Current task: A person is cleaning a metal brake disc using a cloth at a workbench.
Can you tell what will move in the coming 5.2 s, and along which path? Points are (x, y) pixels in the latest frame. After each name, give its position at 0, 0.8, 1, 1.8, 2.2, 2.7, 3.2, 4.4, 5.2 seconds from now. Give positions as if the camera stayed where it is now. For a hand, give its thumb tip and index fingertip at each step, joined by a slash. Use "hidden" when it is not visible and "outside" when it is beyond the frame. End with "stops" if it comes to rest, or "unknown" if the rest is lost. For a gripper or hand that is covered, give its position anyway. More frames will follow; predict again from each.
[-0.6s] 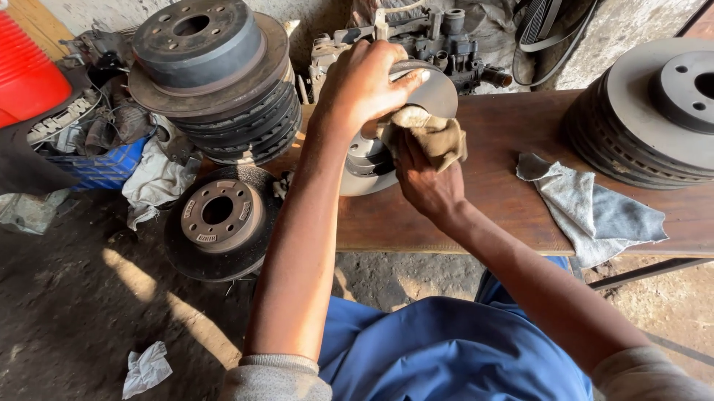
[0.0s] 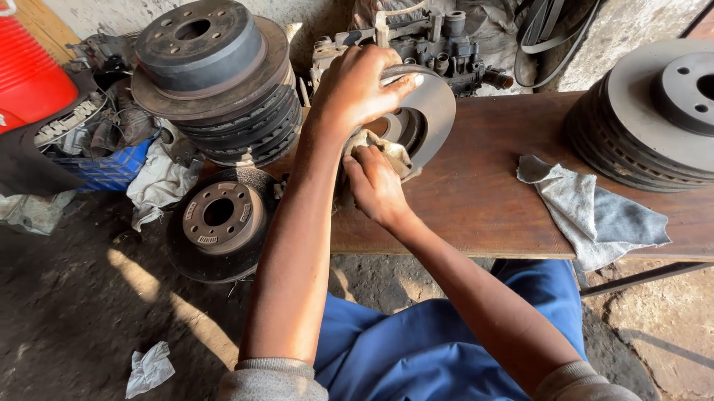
dirty beige rag: (377, 154) (342, 170) (360, 165) (352, 160) (385, 169) (380, 169) (384, 166) (362, 168) (399, 144)
left hand: (416, 84)/(395, 79) (410, 82)/(390, 75) (413, 81)/(389, 79) (416, 81)/(397, 66) (418, 82)/(403, 60) (433, 80)/(401, 82) (365, 107)/(334, 81) (418, 98)/(386, 61) (421, 89)/(379, 76)
right hand: (349, 158)/(357, 171) (354, 161)/(350, 143) (358, 175)/(355, 152) (364, 152)/(358, 152) (380, 180)/(381, 156) (379, 186)/(377, 156) (383, 197)/(378, 158) (357, 170)/(351, 144) (402, 156)/(392, 135)

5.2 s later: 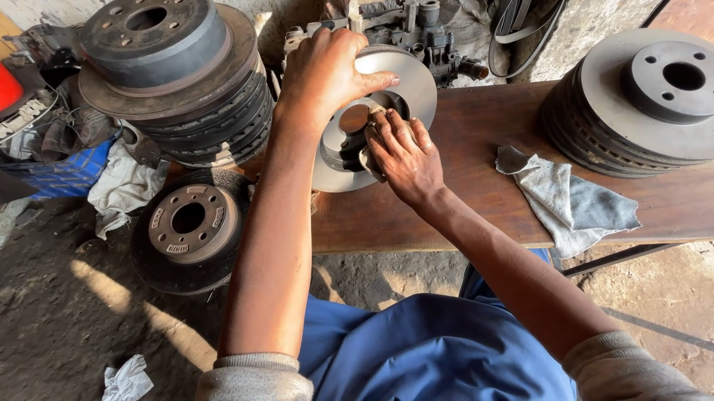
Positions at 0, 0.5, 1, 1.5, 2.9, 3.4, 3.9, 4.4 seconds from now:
dirty beige rag: (376, 139) (354, 159) (344, 131) (352, 171) (368, 122) (365, 132) (362, 131) (382, 168)
right hand: (380, 151)/(369, 130) (352, 161)/(360, 150) (350, 151)/(345, 139) (360, 168)/(342, 149) (364, 122)/(354, 118) (363, 139)/(365, 135) (341, 144)/(361, 135) (371, 167)/(384, 172)

